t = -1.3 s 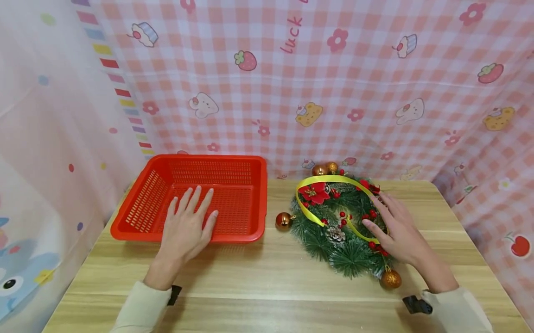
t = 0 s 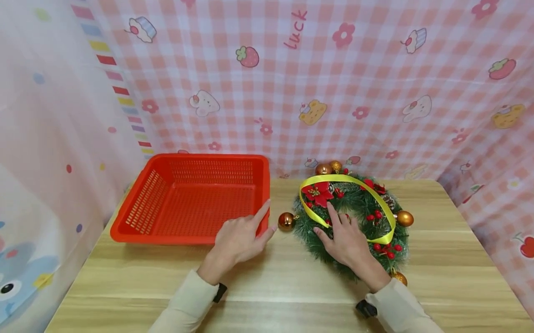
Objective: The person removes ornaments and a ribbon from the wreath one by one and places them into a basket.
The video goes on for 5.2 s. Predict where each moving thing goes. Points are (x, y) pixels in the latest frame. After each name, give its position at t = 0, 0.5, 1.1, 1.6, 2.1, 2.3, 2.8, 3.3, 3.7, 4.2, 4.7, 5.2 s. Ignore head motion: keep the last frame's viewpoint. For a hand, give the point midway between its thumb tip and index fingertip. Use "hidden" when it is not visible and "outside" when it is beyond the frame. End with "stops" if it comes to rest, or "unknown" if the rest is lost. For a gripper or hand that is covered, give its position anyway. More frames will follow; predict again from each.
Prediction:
shiny copper ball ornament: (287, 222) (287, 222) (287, 243) (300, 264) (297, 261) (297, 261) (297, 261) (298, 261) hidden hidden hidden hidden
shiny copper ball ornament: (323, 170) (323, 170) (309, 185) (309, 186) (309, 186) (309, 186) (305, 191) stops
glittery gold ball ornament: (335, 166) (335, 166) (313, 176) (313, 178) (313, 178) (313, 178) (307, 181) stops
left hand: (271, 212) (271, 211) (272, 211) (272, 211) (272, 211) (272, 211) (272, 212) (308, 249) (311, 244) (315, 234) (326, 238) (323, 239)
right hand: (318, 213) (320, 217) (324, 235) (323, 228) (318, 225) (318, 228) (322, 232) stops

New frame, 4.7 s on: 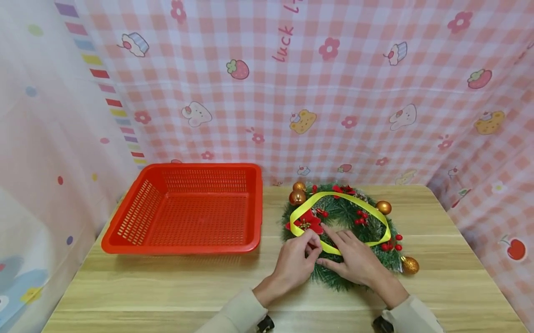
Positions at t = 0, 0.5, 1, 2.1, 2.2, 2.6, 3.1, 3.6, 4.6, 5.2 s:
shiny copper ball ornament: hidden hidden (297, 259) (222, 217) (217, 218) (232, 219) stops
left hand: (318, 245) (314, 245) (304, 237) (229, 193) (226, 194) (225, 196) (246, 201) (263, 209) stops
right hand: (316, 239) (315, 239) (315, 238) (315, 239) (315, 238) (315, 239) (315, 240) (316, 241) (305, 217) (300, 216)

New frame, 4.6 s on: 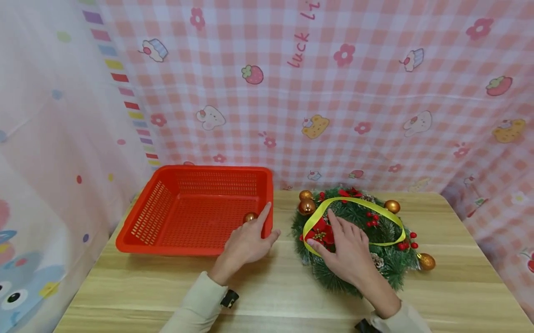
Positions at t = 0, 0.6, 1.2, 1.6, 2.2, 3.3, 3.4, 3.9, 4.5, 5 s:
green Christmas wreath with yellow ribbon: (354, 240) (354, 239) (352, 239) (346, 237) stops
shiny copper ball ornament: (306, 206) (306, 206) (304, 211) (299, 223) (302, 237) (303, 238) (303, 238) (304, 236) (305, 235) (311, 231)
glittery gold ball ornament: (305, 195) (305, 195) (301, 200) (290, 212) (289, 225) stops
left hand: (274, 213) (274, 212) (274, 213) (275, 213) (274, 213) (274, 214) (276, 215) (316, 226) (314, 225) (321, 224)
right hand: (316, 222) (310, 221) (309, 227) (308, 238) (320, 246) (334, 235) stops

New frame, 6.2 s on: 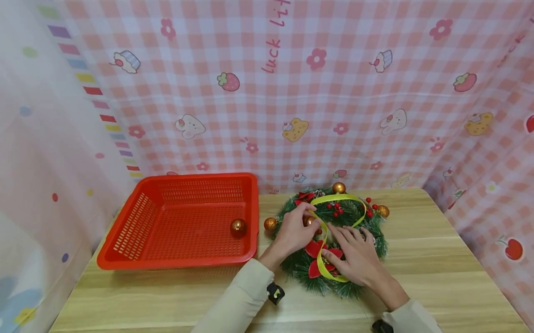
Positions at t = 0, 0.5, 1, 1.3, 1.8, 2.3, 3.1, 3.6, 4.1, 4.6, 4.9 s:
shiny copper ball ornament: (309, 221) (311, 223) (313, 220) (312, 220) (318, 225) (318, 231) (313, 229) (314, 229) (320, 233) (312, 231) (302, 229)
left hand: (315, 213) (318, 216) (321, 213) (320, 215) (325, 220) (320, 218) (316, 214) (316, 213) (324, 215) (317, 213) (308, 211)

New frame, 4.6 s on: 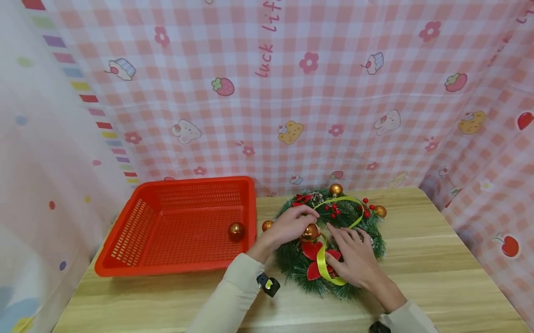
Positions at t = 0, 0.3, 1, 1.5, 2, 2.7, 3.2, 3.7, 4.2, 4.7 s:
shiny copper ball ornament: (310, 232) (299, 231) (259, 223) (230, 227) (213, 233) (232, 250) stops
glittery gold ball ornament: (268, 227) (268, 227) (268, 227) (268, 227) (268, 227) (268, 227) (268, 227) (268, 227) (268, 237) (269, 242)
left hand: (314, 214) (305, 212) (265, 203) (236, 206) (219, 213) (227, 219) (252, 218) stops

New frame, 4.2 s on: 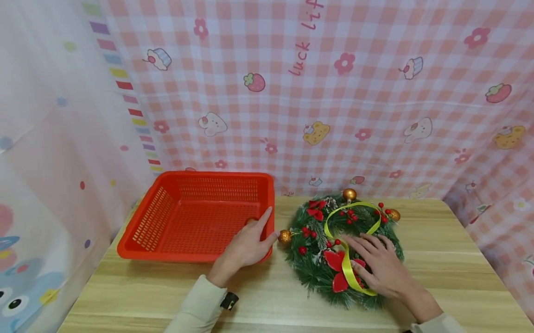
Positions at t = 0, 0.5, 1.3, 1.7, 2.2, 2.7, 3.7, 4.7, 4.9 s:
glittery gold ball ornament: (285, 237) (286, 242) (286, 242) (286, 242) (287, 258) (294, 266) hidden hidden hidden
left hand: (273, 216) (273, 217) (273, 216) (274, 216) (274, 216) (274, 217) (303, 240) (305, 238) (305, 236)
right hand: (341, 245) (340, 236) (319, 235) (318, 237) (320, 246) (326, 247) stops

